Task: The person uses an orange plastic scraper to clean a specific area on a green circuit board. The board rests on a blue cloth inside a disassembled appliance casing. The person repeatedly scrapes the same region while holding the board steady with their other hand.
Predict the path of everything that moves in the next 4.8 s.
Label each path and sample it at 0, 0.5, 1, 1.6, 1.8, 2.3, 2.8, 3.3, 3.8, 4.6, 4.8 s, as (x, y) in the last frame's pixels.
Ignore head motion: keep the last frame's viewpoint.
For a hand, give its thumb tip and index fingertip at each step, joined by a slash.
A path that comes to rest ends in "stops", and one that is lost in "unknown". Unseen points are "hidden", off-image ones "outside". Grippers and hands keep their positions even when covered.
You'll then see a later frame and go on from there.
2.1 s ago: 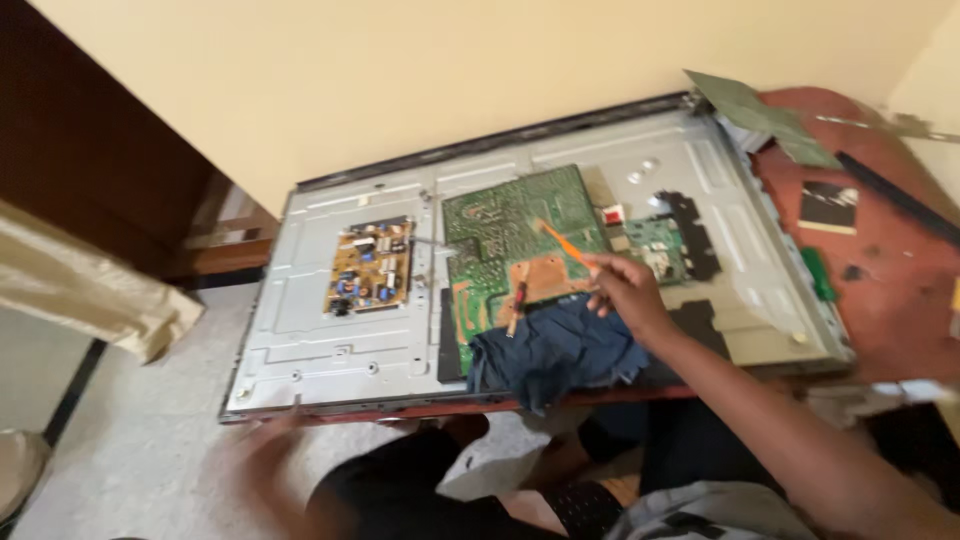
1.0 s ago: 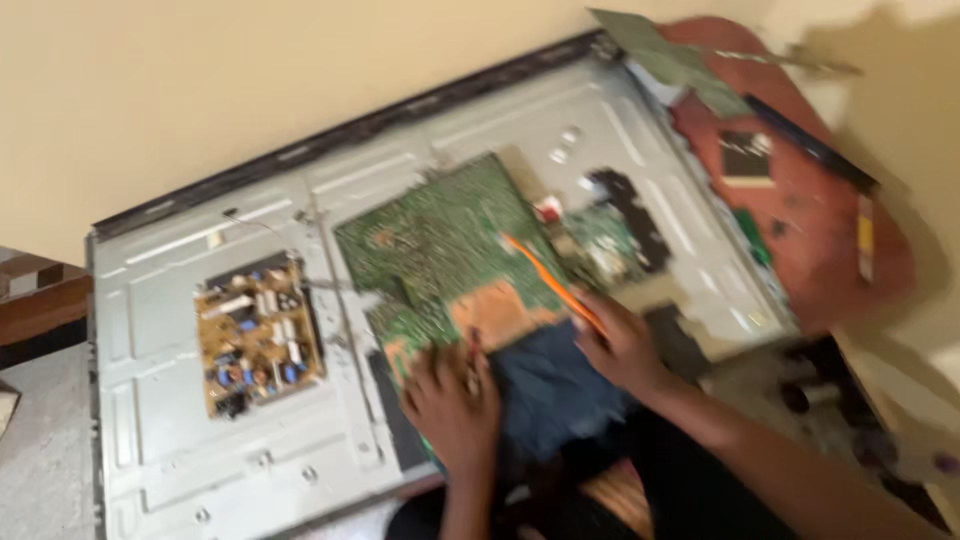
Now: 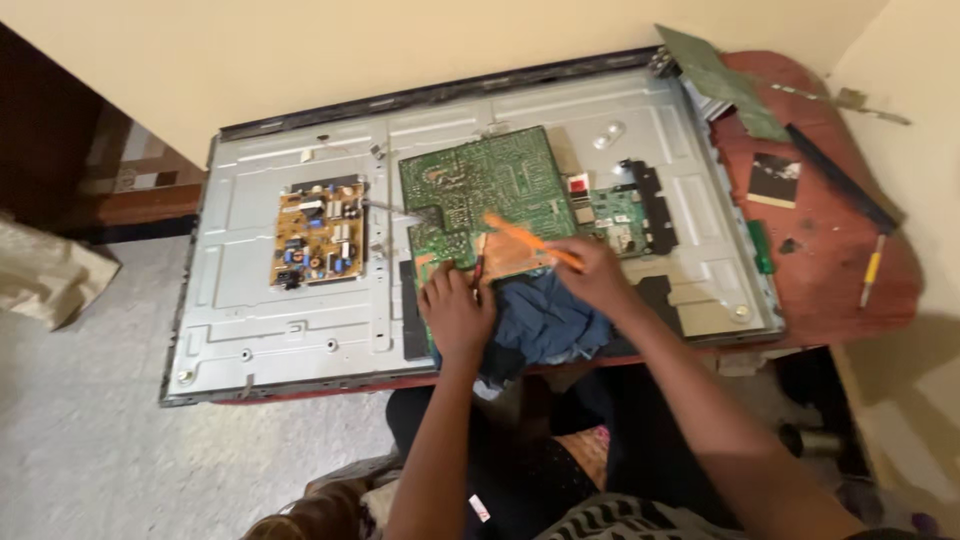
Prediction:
orange toothbrush-like scraper: (533, 241) (552, 243) (548, 251) (541, 257) (552, 245) (553, 242) (550, 241) (551, 242) (550, 246) (549, 259) (551, 259)
right hand: (556, 262)/(550, 245) (571, 265)/(569, 250) (570, 270)/(565, 257) (573, 273)/(567, 263) (577, 264)/(571, 252) (577, 262)/(571, 249) (576, 261)/(570, 248) (576, 262)/(569, 249) (574, 270)/(566, 255) stops

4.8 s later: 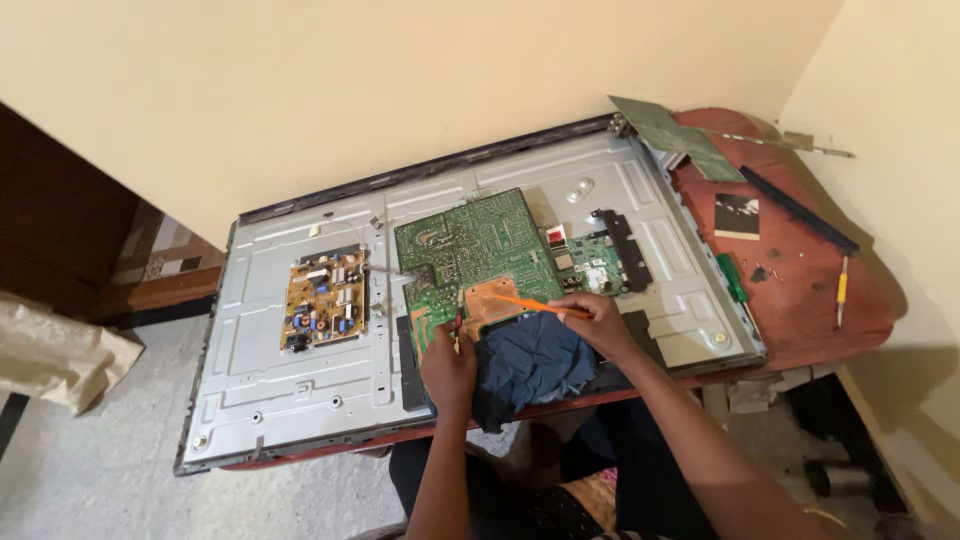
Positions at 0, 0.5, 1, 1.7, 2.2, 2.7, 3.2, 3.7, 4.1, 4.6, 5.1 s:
orange toothbrush-like scraper: (537, 306) (537, 302) (542, 302) (541, 299) (540, 295) (533, 292) (535, 292) (537, 296) (538, 294) (532, 290) (528, 283)

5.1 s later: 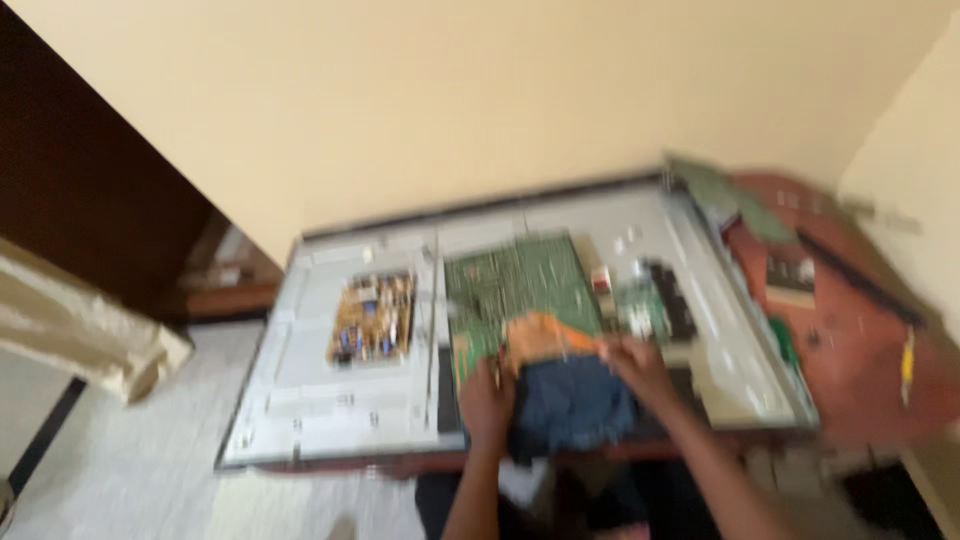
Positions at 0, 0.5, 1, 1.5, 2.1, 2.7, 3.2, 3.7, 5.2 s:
orange toothbrush-like scraper: (570, 333) (580, 348) (577, 341) (576, 341) (576, 352) (578, 347) (577, 346) (576, 345) (584, 358)

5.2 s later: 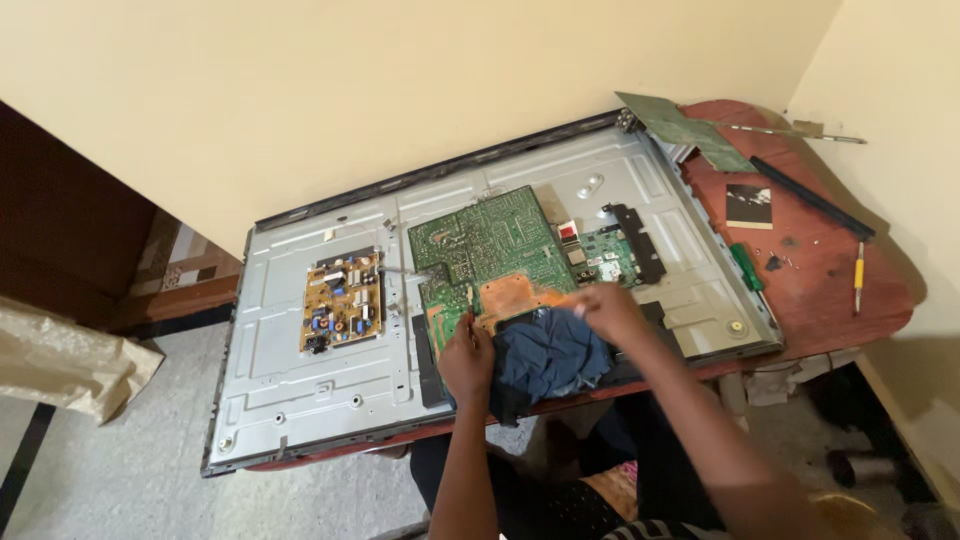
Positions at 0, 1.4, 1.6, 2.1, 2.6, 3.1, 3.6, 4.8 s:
orange toothbrush-like scraper: (555, 300) (540, 292) (560, 254) (544, 270) (542, 270) (539, 268) (543, 270) (536, 278)
right hand: (578, 311)/(571, 301) (554, 303)/(551, 292) (569, 289)/(567, 274) (567, 298)/(563, 279) (566, 297)/(561, 279) (565, 297)/(561, 281) (564, 292)/(561, 279) (559, 296)/(559, 286)

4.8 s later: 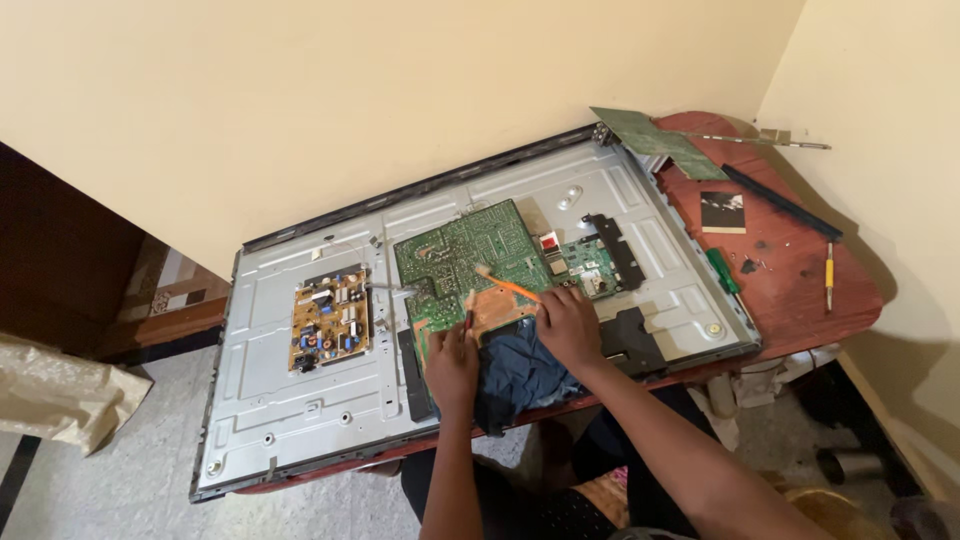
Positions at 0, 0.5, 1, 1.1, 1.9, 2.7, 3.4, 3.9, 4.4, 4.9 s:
left hand: (469, 336)/(460, 327) (422, 480)/(410, 468) outside/(477, 535) outside/(485, 536) (654, 504)/(643, 496) outside outside outside outside (528, 436)/(531, 445)
right hand: (541, 307)/(540, 297) (539, 404)/(533, 401) outside outside (710, 461)/(696, 436) (740, 503)/(728, 485) outside outside/(655, 535) (637, 531)/(642, 523) (567, 411)/(565, 400)

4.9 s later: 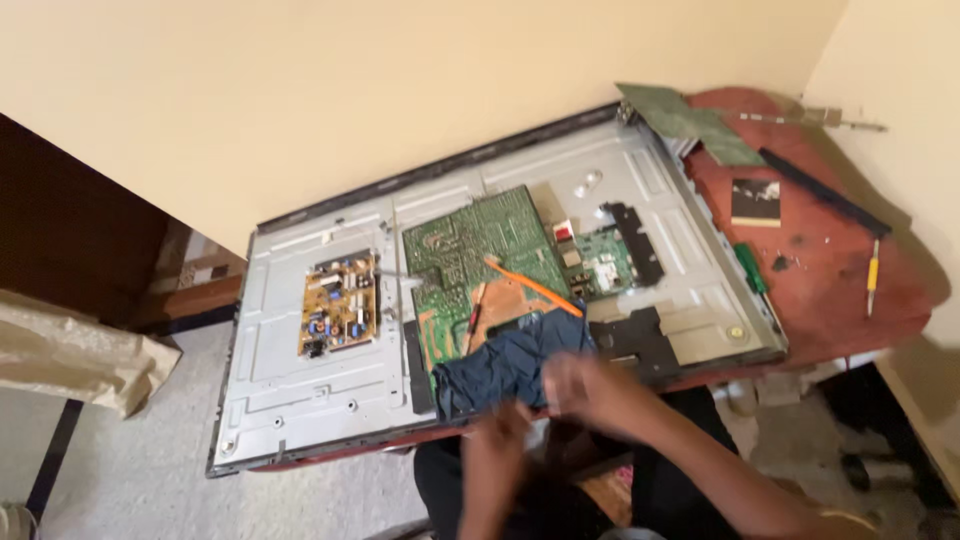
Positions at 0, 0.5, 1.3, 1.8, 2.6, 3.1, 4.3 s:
orange toothbrush-like scraper: (535, 287) (517, 239) (532, 308) (538, 311) (551, 283) (530, 293) (541, 293)
small red-handled brush: (474, 316) (467, 292) (476, 310) (472, 306) (473, 315) (477, 312) (460, 317)
left hand: (517, 419)/(519, 427) (463, 299)/(452, 301) (483, 315)/(476, 299) (475, 309)/(472, 299) (479, 310)/(472, 301) (480, 309)/(473, 300) (459, 313)/(464, 302)
right hand: (555, 397)/(554, 385) (533, 276)/(534, 265) (512, 315)/(521, 302) (528, 308)/(533, 298) (548, 276)/(545, 279) (520, 297)/(527, 292) (532, 292)/(535, 283)

